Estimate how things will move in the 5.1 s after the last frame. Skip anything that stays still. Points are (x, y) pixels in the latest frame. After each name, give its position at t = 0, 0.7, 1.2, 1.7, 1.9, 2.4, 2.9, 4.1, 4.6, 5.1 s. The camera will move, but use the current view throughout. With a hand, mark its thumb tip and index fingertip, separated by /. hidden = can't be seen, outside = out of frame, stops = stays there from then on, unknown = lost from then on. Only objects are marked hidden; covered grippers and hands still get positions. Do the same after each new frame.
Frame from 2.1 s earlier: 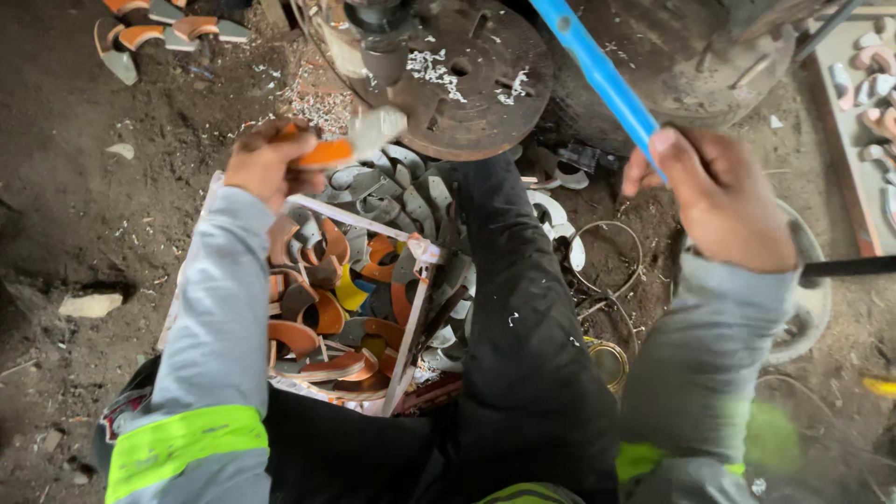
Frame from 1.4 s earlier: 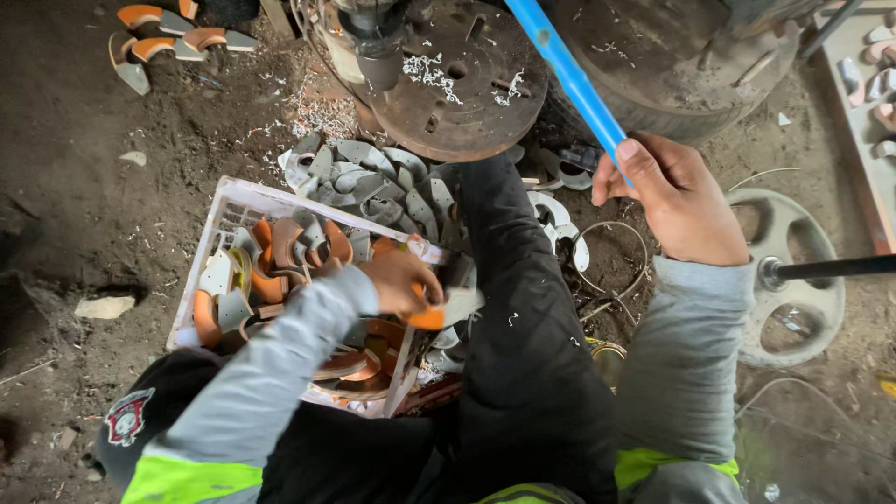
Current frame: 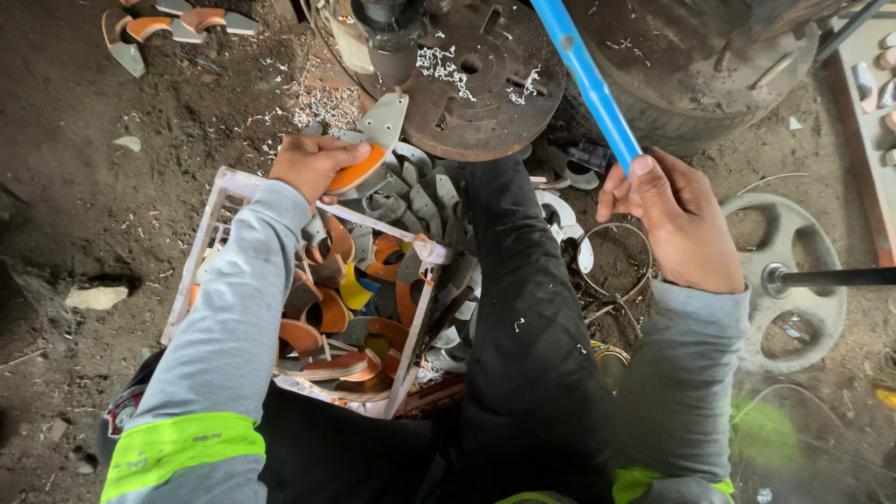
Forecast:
blue drill press lever handle: (588, 81) (541, 79) (549, 81) (594, 85) (594, 82) (587, 81) (572, 85) (582, 92) (577, 91) (572, 86)
curved bright orange and grey plastic piece: (372, 148) (373, 146) (373, 146) (374, 190) (396, 225) (388, 154) (396, 132) (388, 124) (387, 123) (365, 154)
left hand: (363, 148)/(359, 154) (367, 148)/(357, 152) (364, 146)/(354, 153) (375, 203)/(363, 194) (413, 244)/(415, 225) (390, 144)/(393, 154) (399, 117)/(400, 127) (389, 102)/(391, 108) (385, 102)/(389, 105) (369, 136)/(371, 140)
right hand: (640, 159)/(609, 187) (563, 156)/(550, 168) (576, 164)/(560, 178) (651, 162)/(632, 194) (647, 156)/(622, 187) (640, 164)/(615, 193) (614, 178)/(592, 195) (621, 164)/(596, 185) (611, 162)/(592, 174) (615, 163)/(594, 185)

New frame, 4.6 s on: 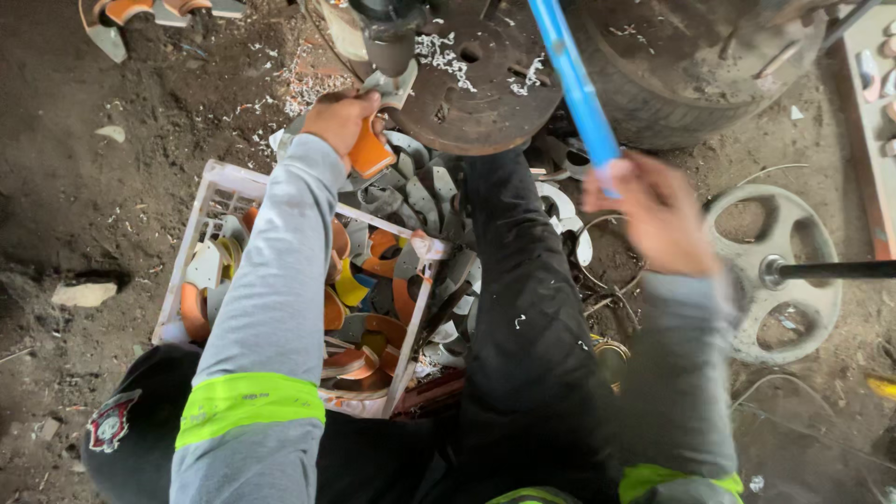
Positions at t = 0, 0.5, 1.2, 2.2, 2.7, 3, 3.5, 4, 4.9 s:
blue drill press lever handle: (575, 84) (571, 80) (597, 90) (603, 91) (611, 115) (614, 115) (607, 92) (596, 85) (549, 75)
curved bright orange and grey plastic piece: (378, 118) (356, 150) (365, 145) (384, 245) outside hidden hidden hidden hidden
curved reddish-orange and grey plastic piece: (342, 363) (342, 363) (342, 363) (342, 363) (342, 363) (342, 363) (353, 366) (390, 194) (389, 117)
left hand: (376, 96)/(380, 98) (360, 131)/(361, 134) (364, 127)/(369, 132) (397, 231)/(373, 215) outside unknown
right hand: (610, 157)/(590, 169) (614, 158)/(592, 181) (633, 169)/(608, 172) (652, 175)/(630, 200) (648, 173)/(622, 194) (649, 161)/(620, 183) (647, 160)/(623, 178) (641, 155)/(615, 178) (577, 159)/(562, 174)

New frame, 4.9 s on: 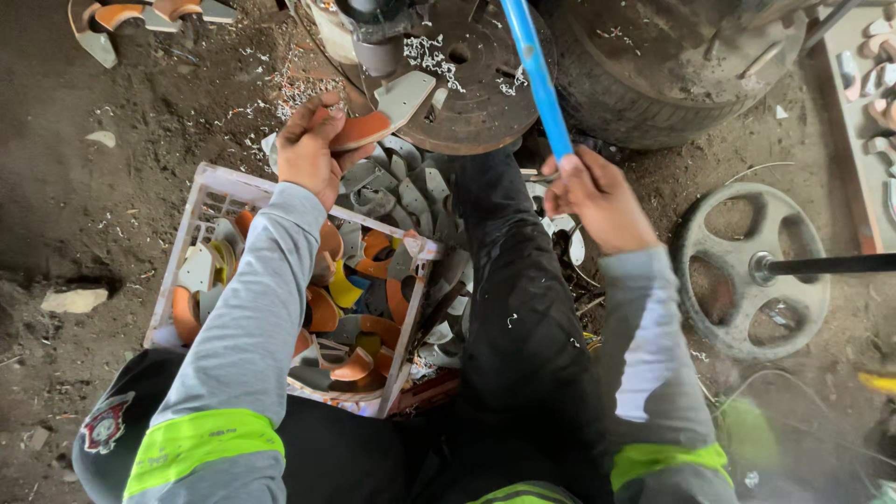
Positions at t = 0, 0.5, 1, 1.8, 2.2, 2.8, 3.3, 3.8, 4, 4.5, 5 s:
blue drill press lever handle: (538, 76) (591, 82) (588, 84) (526, 70) (644, 89) (543, 86) (554, 90) (563, 96) (534, 82) (635, 93) (564, 95)
curved reddish-orange and grey plastic piece: (381, 118) (381, 122) (386, 116) (387, 113) (376, 108) (374, 105) (372, 110) (370, 112) (369, 109) (359, 130) (349, 131)
left hand: (336, 117)/(333, 98) (338, 117)/(335, 108) (338, 114)/(335, 103) (338, 112)/(333, 102) (331, 111)/(327, 99) (326, 111)/(322, 100) (322, 110)/(316, 102) (322, 110)/(317, 101) (320, 109)/(314, 101) (310, 129)/(305, 119) (300, 129)/(293, 124)
right hand: (567, 159)/(552, 173) (644, 169)/(626, 167) (625, 165)/(610, 174) (552, 145)/(537, 153) (698, 145)/(666, 174) (565, 152)/(549, 165) (594, 157)/(576, 167) (596, 157)/(578, 169) (559, 155)/(549, 161) (698, 141)/(660, 178) (602, 161)/(579, 180)

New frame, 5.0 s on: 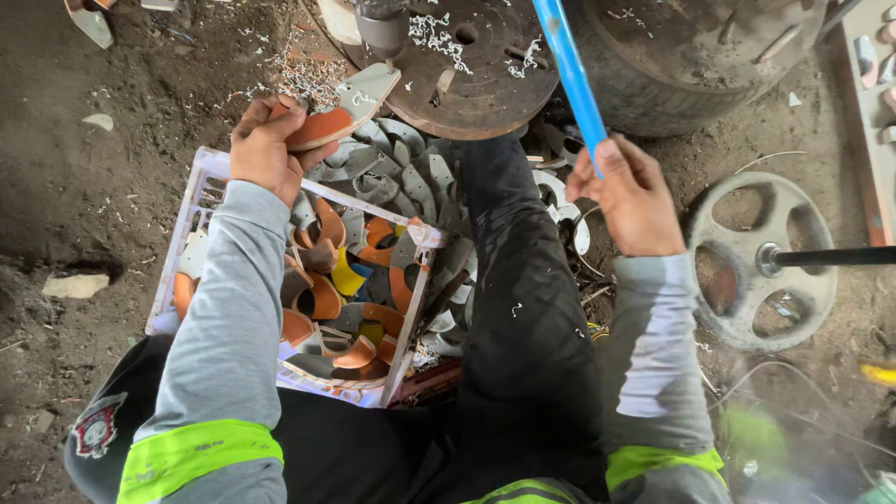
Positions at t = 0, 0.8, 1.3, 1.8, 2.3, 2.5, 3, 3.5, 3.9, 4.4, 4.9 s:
blue drill press lever handle: (571, 74) (561, 72) (544, 67) (540, 62) (626, 64) (604, 70) (543, 62) (623, 64) (607, 71) (614, 64) (613, 58)
curved reddish-orange and grey plastic piece: (346, 112) (345, 113) (344, 110) (346, 109) (360, 98) (363, 97) (367, 96) (394, 104) (394, 104) (492, 309) (365, 108)
left hand: (295, 110)/(288, 104) (292, 106)/(288, 98) (293, 104)/(289, 95) (296, 102)/(291, 97) (314, 104)/(306, 94) (319, 100)/(310, 92) (321, 98)/(314, 92) (345, 105)/(342, 99) (357, 106)/(352, 94) (454, 282)/(475, 277) (349, 112)/(356, 117)
right hand: (610, 144)/(585, 165) (595, 142)/(576, 157) (574, 138)/(559, 155) (564, 137)/(550, 147) (689, 123)/(650, 147) (655, 140)/(621, 165) (576, 142)/(554, 161) (676, 141)/(644, 179) (667, 139)/(630, 175) (677, 129)/(639, 166) (679, 128)/(640, 165)

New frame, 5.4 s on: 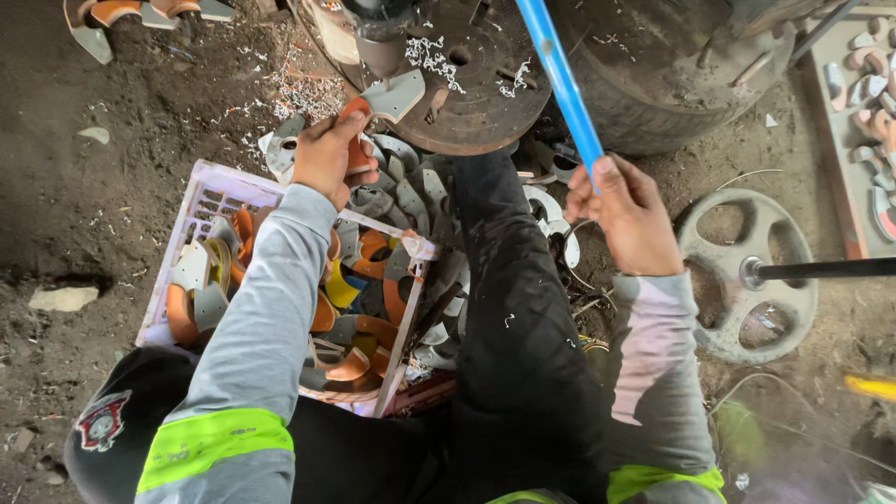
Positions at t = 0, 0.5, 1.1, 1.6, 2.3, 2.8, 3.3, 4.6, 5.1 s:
blue drill press lever handle: (561, 81) (625, 77) (559, 87) (623, 76) (551, 82) (556, 85) (547, 85) (610, 91) (619, 109)
curved reddish-orange and grey plastic piece: (372, 112) (372, 105) (366, 99) (356, 106) (345, 120) (346, 118) (347, 120) (414, 246) outside
left hand: (357, 113)/(366, 118) (356, 113)/(361, 118) (351, 103)/(359, 110) (347, 111)/(349, 116) (330, 126)/(337, 128) (332, 124)/(340, 128) (332, 127)/(338, 132) (413, 224)/(394, 240) (76, 371)/(21, 372)
right hand: (610, 161)/(582, 183) (687, 156)/(649, 177) (593, 164)/(572, 183) (687, 146)/(651, 175) (588, 154)/(563, 175) (591, 156)/(566, 174) (572, 152)/(551, 169) (666, 161)/(632, 186) (663, 156)/(631, 183)

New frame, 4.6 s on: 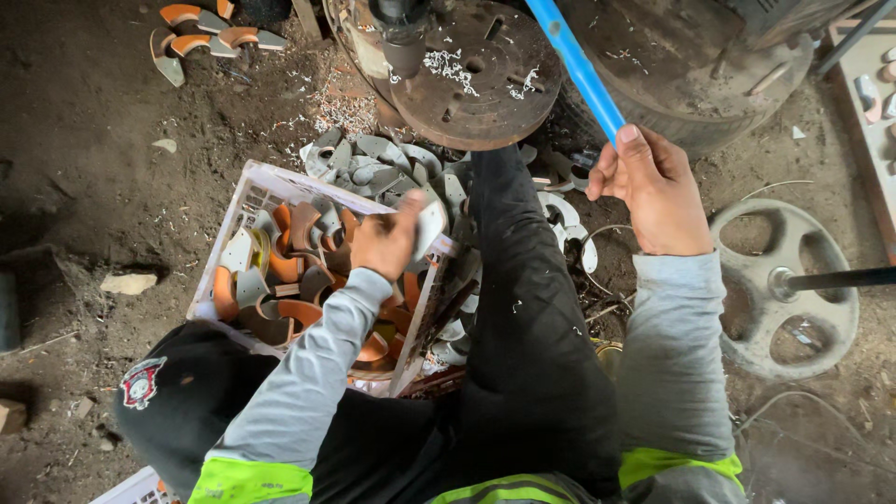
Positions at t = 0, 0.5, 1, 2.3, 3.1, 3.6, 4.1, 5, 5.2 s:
blue drill press lever handle: (578, 67) (587, 83) (592, 79) (562, 57) (527, 67) (523, 65) (572, 56) (521, 61) (540, 62)
curved reddish-orange and grey plastic piece: (419, 228) (61, 357) hidden hidden hidden hidden hidden hidden hidden
curved brown and grey plastic piece: (266, 325) (266, 325) (266, 325) (395, 113) (397, 111) (394, 112) (389, 108) (383, 109) (380, 109)
left hand: (416, 205)/(402, 225) (125, 317)/(85, 316) (86, 334)/(64, 327) (356, 112)/(365, 126) (358, 105)/(366, 120) (357, 106)/(364, 121) (350, 106)/(358, 121) (344, 106)/(351, 117) (343, 106)/(351, 119)
right hand: (632, 128)/(607, 157) (629, 123)/(605, 153) (632, 114)/(607, 138) (614, 119)/(585, 152) (559, 130)/(543, 150) (549, 134)/(538, 152) (618, 113)/(598, 146) (545, 140)/(533, 157) (580, 145)/(569, 164)

